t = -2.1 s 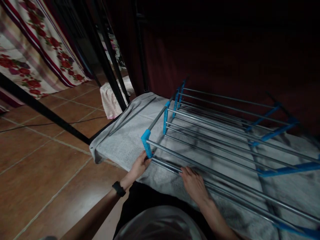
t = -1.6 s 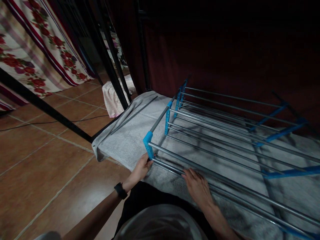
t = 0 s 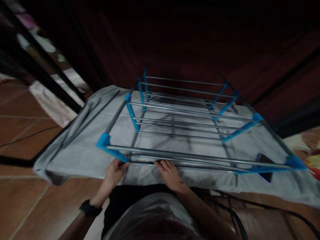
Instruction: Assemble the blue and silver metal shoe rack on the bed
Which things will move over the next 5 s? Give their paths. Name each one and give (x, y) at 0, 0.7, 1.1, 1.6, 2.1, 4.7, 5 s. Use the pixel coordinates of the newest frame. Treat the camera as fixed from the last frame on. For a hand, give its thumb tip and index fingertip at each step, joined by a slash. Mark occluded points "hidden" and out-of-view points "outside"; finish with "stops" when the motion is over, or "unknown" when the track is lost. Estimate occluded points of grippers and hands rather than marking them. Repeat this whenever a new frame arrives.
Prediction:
blue and silver metal shoe rack: (184, 125) (184, 123) (184, 123) (183, 123) (184, 123) (177, 123) (177, 124)
left hand: (129, 163)/(128, 159) (128, 166)/(129, 161) (128, 166)/(130, 163) (126, 168)/(130, 163) (125, 170)/(130, 166) (128, 165)/(128, 166) (128, 165)/(128, 165)
right hand: (162, 170)/(154, 163) (164, 170)/(155, 164) (164, 170)/(155, 164) (164, 170)/(155, 164) (164, 170)/(155, 164) (163, 160)/(161, 157) (160, 162)/(161, 160)

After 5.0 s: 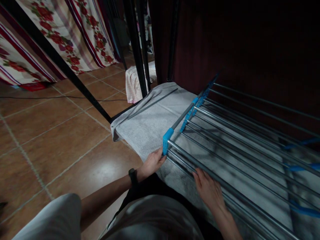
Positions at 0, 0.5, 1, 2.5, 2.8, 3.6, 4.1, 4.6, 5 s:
left hand: (165, 157)/(165, 157) (168, 153)/(168, 150) (168, 152)/(168, 151) (167, 154)/(170, 153) (168, 155)/(169, 154) (170, 151)/(170, 147) (169, 150)/(170, 148) (168, 154)/(170, 148) (167, 153)/(170, 151)
right hand: (195, 174)/(195, 172) (192, 171)/(191, 166) (171, 154)/(169, 150) (168, 152)/(170, 151) (168, 152)/(171, 152) (170, 151)/(168, 149) (169, 151)/(169, 148) (169, 155)/(166, 151) (169, 157)/(166, 154)

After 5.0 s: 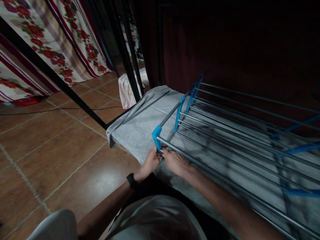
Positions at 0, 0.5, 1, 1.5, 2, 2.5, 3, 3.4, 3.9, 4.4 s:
blue and silver metal shoe rack: (227, 140) (229, 141) (229, 142) (235, 142) (227, 138) (226, 136) (232, 141) (233, 137) (232, 132) (233, 131)
left hand: (162, 153)/(165, 149) (162, 155)/(164, 151) (162, 155)/(165, 151) (153, 153)/(157, 139) (157, 141)/(158, 136) unknown
right hand: (164, 155)/(162, 153) (164, 156)/(162, 154) (163, 155)/(163, 154) (178, 175)/(173, 163) (211, 201)/(204, 189) (236, 208)/(227, 196) (231, 183)/(223, 173) (206, 140)/(200, 132) (199, 118)/(197, 116) (196, 114)/(197, 116)

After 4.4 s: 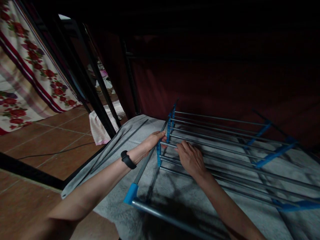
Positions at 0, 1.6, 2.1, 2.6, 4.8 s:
blue and silver metal shoe rack: (215, 165) (221, 171) (216, 160) (221, 167) (217, 165)
right hand: (176, 150)/(178, 151) (176, 150)/(177, 152) (192, 170)/(187, 162) (187, 165)/(186, 163) (186, 162)/(185, 163)

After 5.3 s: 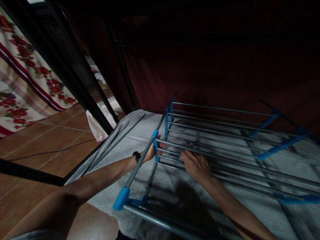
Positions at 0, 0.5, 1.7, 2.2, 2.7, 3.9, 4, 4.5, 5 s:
right hand: (182, 158)/(182, 159) (181, 158)/(182, 159) (182, 158)/(180, 158) (182, 159)/(180, 159) (181, 158)/(180, 157) (182, 158)/(180, 159) (181, 158)/(180, 159) (182, 160)/(180, 152) (186, 159)/(182, 156)

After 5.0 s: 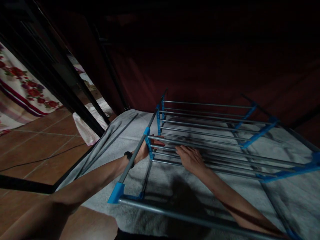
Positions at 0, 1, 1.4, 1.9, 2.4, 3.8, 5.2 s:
left hand: (155, 135)/(163, 138) (150, 140)/(156, 139) (152, 138)/(160, 141) (152, 136)/(158, 142) (155, 138)/(161, 139) (154, 139)/(160, 138) (152, 138)/(158, 138)

